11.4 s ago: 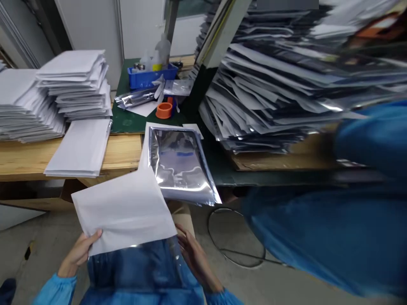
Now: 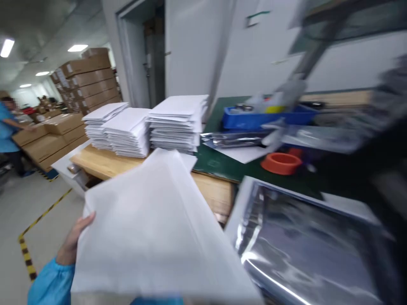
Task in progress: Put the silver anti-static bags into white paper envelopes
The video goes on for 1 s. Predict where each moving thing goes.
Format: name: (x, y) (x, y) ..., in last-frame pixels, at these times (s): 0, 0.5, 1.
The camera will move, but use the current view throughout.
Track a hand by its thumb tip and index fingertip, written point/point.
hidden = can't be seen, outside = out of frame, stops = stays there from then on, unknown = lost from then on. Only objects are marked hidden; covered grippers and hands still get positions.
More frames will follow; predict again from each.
white paper envelope: (153, 233) (161, 165) (168, 164)
left hand: (99, 215)/(103, 212) (146, 170)/(146, 162) (258, 272)/(276, 257)

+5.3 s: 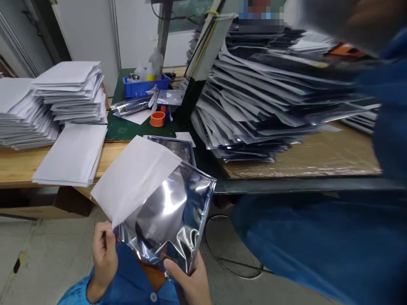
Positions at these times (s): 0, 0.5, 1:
white paper envelope: (135, 178) (119, 196) (124, 236)
silver anti-static bag: (170, 216) (164, 230) (123, 284)
left hand: (113, 229)/(118, 235) (89, 230)/(103, 226) (103, 238)/(104, 235)
right hand: (166, 258)/(174, 236) (124, 295)/(142, 265) (166, 235)/(158, 231)

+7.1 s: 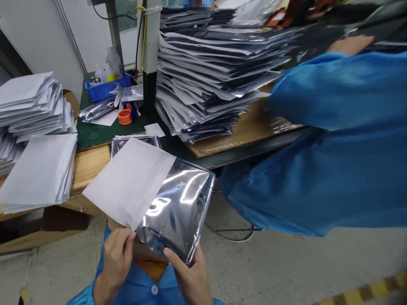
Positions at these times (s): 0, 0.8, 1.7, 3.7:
white paper envelope: (129, 180) (106, 235) (127, 271) (32, 180)
silver anti-static bag: (173, 208) (126, 281) hidden hidden
left hand: (132, 234)/(136, 237) (95, 257)/(92, 253) unknown
right hand: (166, 245)/(176, 227) (173, 228)/(155, 229) (164, 275)/(164, 272) (178, 206)/(181, 203)

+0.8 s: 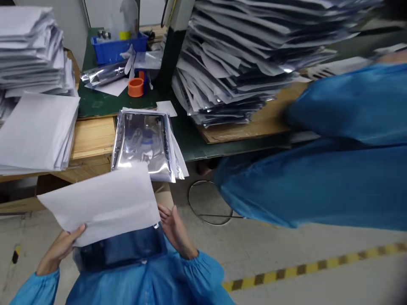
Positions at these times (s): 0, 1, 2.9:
white paper envelope: (103, 206) (120, 239) (20, 140)
right hand: (172, 205)/(152, 205) (154, 244)/(153, 242) (184, 184)/(185, 182)

